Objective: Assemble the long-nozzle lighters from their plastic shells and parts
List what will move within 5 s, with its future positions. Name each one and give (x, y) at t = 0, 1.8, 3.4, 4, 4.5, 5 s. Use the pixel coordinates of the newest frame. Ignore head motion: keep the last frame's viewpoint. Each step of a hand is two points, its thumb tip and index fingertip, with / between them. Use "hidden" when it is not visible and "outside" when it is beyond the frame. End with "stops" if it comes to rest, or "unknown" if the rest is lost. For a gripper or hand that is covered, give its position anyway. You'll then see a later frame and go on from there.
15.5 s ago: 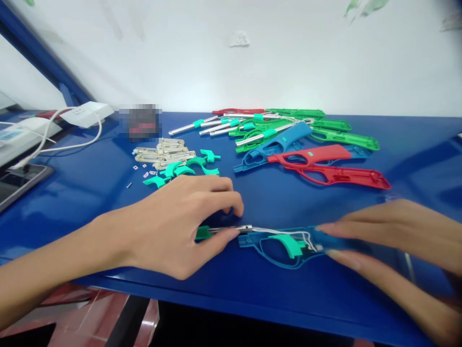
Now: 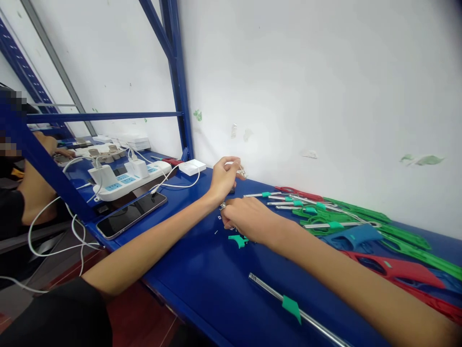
beige plastic linkage piece: (237, 169) hidden (344, 238) (343, 254) (346, 255) (342, 253)
tiny white square clip: hidden (233, 212) (347, 252) (361, 254) (357, 256) (352, 257)
right hand: (224, 233)/(223, 219) (228, 216)/(229, 210) (353, 243)/(347, 244) (371, 255)/(357, 251) (366, 259)/(345, 246) (361, 254)/(345, 258)

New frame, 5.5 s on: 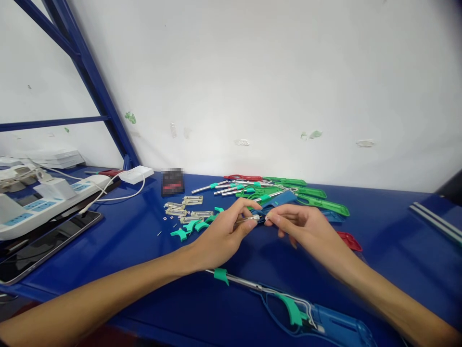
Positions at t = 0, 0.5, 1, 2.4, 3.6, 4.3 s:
tiny white square clip: (266, 219) (268, 219) (266, 219) (268, 223) (243, 275) hidden
left hand: (259, 220)/(263, 214) (261, 228)/(262, 219) (265, 228)/(263, 220) (269, 230)/(265, 222) (259, 218)/(260, 213) (258, 217)/(259, 213)
right hand: (267, 213)/(264, 223) (264, 215)/(266, 220) (262, 217)/(264, 222) (264, 217)/(269, 236) (253, 238)/(259, 249) (250, 261)/(251, 266)

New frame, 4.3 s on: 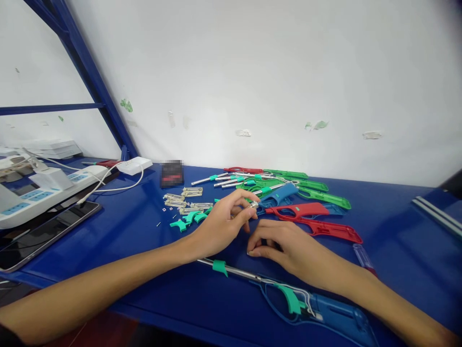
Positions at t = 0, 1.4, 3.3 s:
beige plastic linkage piece: (250, 205) (256, 211) (256, 221)
tiny white square clip: hidden (266, 209) (265, 223)
left hand: (259, 208)/(259, 204) (265, 215)/(264, 212) (254, 223)/(265, 227)
right hand: (250, 251)/(250, 256) (267, 206)/(267, 215) (264, 215)/(273, 229)

